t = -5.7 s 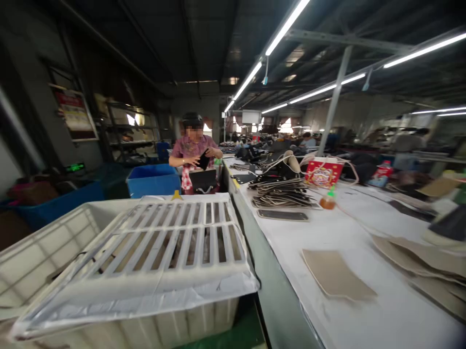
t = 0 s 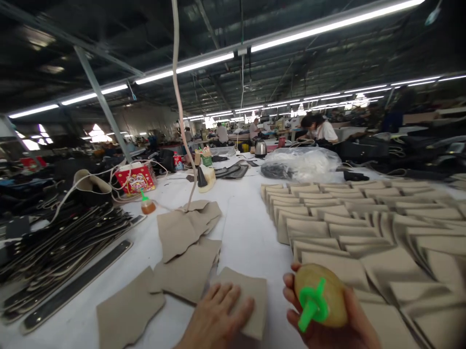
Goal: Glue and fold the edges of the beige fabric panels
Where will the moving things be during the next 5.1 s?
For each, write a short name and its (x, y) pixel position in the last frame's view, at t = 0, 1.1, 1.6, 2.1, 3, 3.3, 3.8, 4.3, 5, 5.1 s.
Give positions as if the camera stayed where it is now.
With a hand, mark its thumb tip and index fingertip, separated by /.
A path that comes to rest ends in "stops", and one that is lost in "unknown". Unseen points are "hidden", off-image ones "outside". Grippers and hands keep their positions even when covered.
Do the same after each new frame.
glue squeeze bottle with long green nozzle: (319, 297) hidden hidden hidden outside outside outside outside outside outside
beige fabric panel: (240, 301) (192, 333) (192, 333) (216, 344) (219, 335) (220, 333) (219, 335) (220, 336) (221, 342) (221, 341)

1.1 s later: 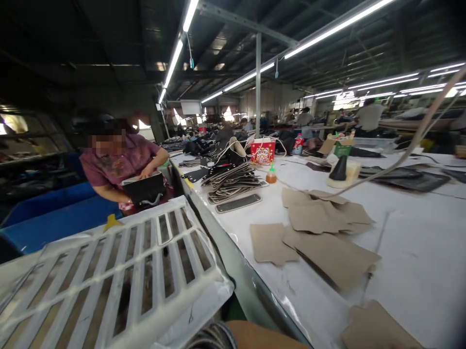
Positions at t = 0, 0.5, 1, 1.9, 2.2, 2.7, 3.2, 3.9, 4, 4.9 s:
beige fabric panel: (379, 330) (379, 330) outside outside outside outside outside outside outside outside

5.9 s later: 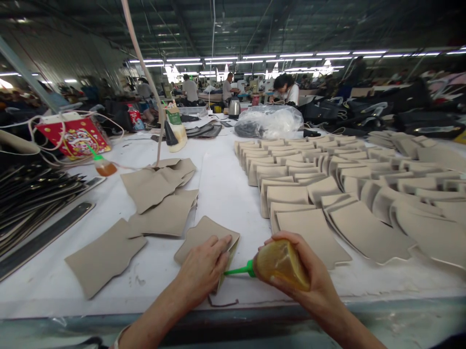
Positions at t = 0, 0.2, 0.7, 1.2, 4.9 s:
glue squeeze bottle with long green nozzle: (278, 266) (281, 254) (276, 262) (272, 266) (331, 249)
beige fabric panel: (207, 248) (207, 248) (206, 249) (206, 248) (222, 148)
beige fabric panel: (167, 214) (167, 214) (167, 214) (167, 214) (205, 243)
left hand: (226, 250)/(233, 238) (226, 250)/(232, 238) (227, 251)/(232, 239) (226, 251)/(233, 239) (210, 227)/(213, 222)
right hand: (270, 269)/(276, 238) (270, 263)/(277, 234) (269, 269)/(275, 237) (267, 271)/(270, 238) (350, 241)/(324, 225)

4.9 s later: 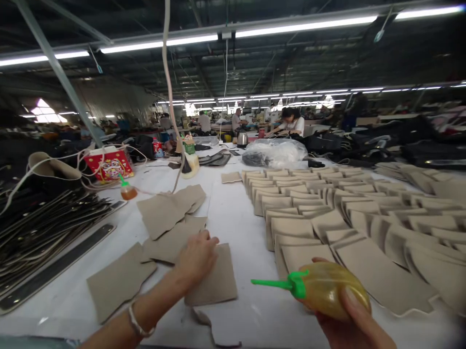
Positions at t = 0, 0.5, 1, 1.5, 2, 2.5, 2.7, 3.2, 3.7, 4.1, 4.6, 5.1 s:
glue squeeze bottle with long green nozzle: (328, 289) (325, 293) (314, 279) (317, 277) (294, 278) (272, 271) (272, 275) (277, 269) (276, 273) (278, 273) (275, 286) (277, 285)
beige fabric panel: (211, 274) (205, 268) (205, 267) (205, 265) (208, 276) stops
left hand: (216, 257)/(219, 252) (223, 290)/(225, 273) (223, 287)/(225, 271) (220, 280)/(226, 270) (220, 282)/(238, 270) (221, 282)/(238, 269) (223, 281)/(238, 270) (225, 281)/(237, 272) (227, 281)/(238, 271) (227, 280)/(237, 271) stops
right hand: (341, 281)/(323, 263) (330, 283)/(320, 263) (319, 269)/(311, 256) (322, 275)/(315, 253) (289, 274)/(298, 254) (263, 273)/(273, 249) (263, 276)/(271, 252) (268, 269)/(278, 249) (267, 271)/(277, 251) (270, 272)/(279, 251) (269, 281)/(276, 260) (271, 288)/(277, 265)

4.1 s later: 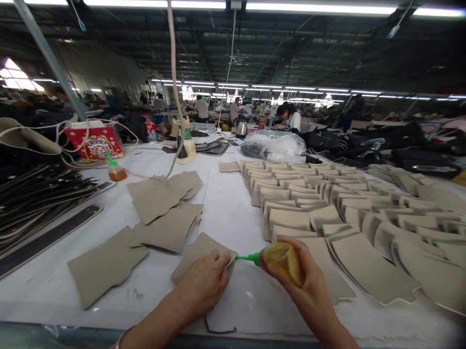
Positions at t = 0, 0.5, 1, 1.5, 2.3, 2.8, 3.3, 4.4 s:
glue squeeze bottle with long green nozzle: (280, 263) (276, 275) (278, 274) (273, 295) (278, 293) (279, 293) (277, 298) (295, 273)
right hand: (272, 261)/(281, 241) (271, 270)/(277, 249) (272, 277)/(277, 255) (272, 292)/(276, 265) (272, 295)/(277, 264) (273, 299)/(279, 268) (273, 299)/(278, 268) (300, 264)/(288, 256)

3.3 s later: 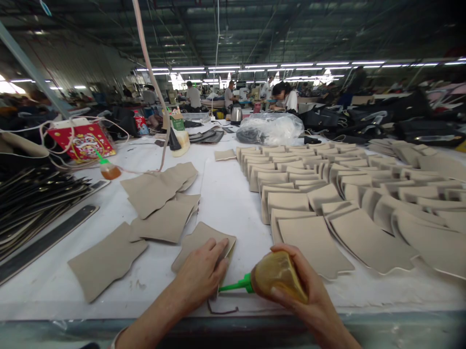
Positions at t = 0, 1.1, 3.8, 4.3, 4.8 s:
glue squeeze bottle with long green nozzle: (275, 277) (292, 253) hidden hidden (393, 267)
beige fabric panel: (204, 254) (203, 253) (223, 154) stops
beige fabric panel: (167, 220) (167, 220) (172, 213) (139, 208) (222, 264)
left hand: (225, 256)/(229, 241) (224, 254)/(230, 241) (181, 230)/(174, 206) (128, 186)/(138, 188) (238, 258)/(250, 250)
right hand: (271, 279)/(275, 249) (297, 243)/(285, 237) unknown

